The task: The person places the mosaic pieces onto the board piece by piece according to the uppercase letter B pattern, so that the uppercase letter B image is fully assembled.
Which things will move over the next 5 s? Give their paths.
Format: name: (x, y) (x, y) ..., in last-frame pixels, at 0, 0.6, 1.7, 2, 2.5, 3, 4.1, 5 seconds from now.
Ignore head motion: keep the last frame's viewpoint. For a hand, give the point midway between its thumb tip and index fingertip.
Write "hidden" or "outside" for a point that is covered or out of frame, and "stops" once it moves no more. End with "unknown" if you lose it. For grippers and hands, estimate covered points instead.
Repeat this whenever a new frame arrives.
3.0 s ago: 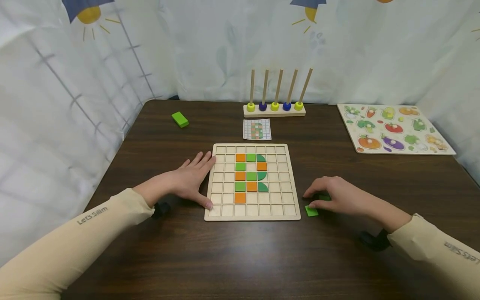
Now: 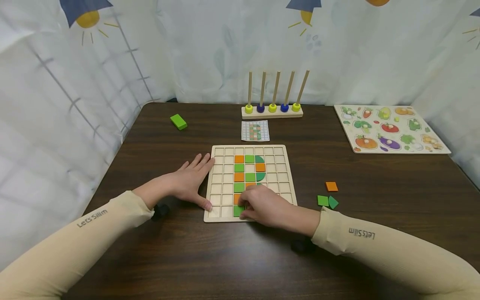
orange square tile: (331, 187) (331, 187) (329, 182) (313, 181) (279, 192) (257, 204) (252, 211) (252, 211)
right hand: (233, 216) (272, 194) (325, 185) (309, 183) (275, 195) (254, 208) (247, 216) (311, 187)

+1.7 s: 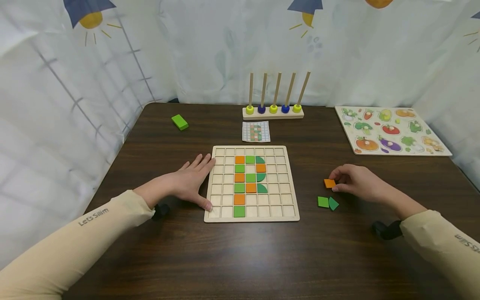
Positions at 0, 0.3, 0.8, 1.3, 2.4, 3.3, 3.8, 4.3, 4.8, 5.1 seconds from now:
orange square tile: (329, 183) (313, 182) (279, 193) (258, 205) (252, 211) stops
light green square tile: (323, 202) (323, 202) (323, 202) (323, 202) (323, 202) (323, 202) (323, 200) (312, 188) (276, 193) (267, 199)
right hand: (325, 186) (309, 184) (276, 195) (254, 208) (247, 216) (311, 188) (315, 205) (305, 192) (272, 196) (263, 203)

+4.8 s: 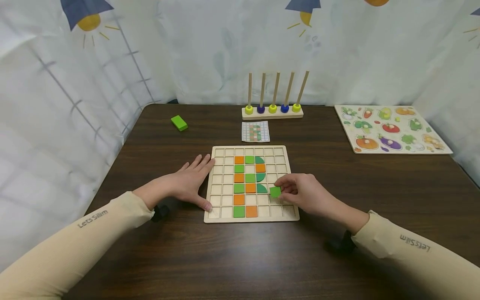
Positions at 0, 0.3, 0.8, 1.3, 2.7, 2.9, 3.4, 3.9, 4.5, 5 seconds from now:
light green square tile: (275, 193) (266, 199) (263, 199) stops
dark green quarter-circle tile: (333, 202) (333, 202) (333, 202) (333, 202) (329, 200) (327, 200) (322, 190) (279, 199) (263, 210) (262, 210)
right hand: (272, 195) (262, 203) (258, 203) (258, 203) (322, 207) (320, 207) (316, 194) (276, 200) (260, 210) (260, 211)

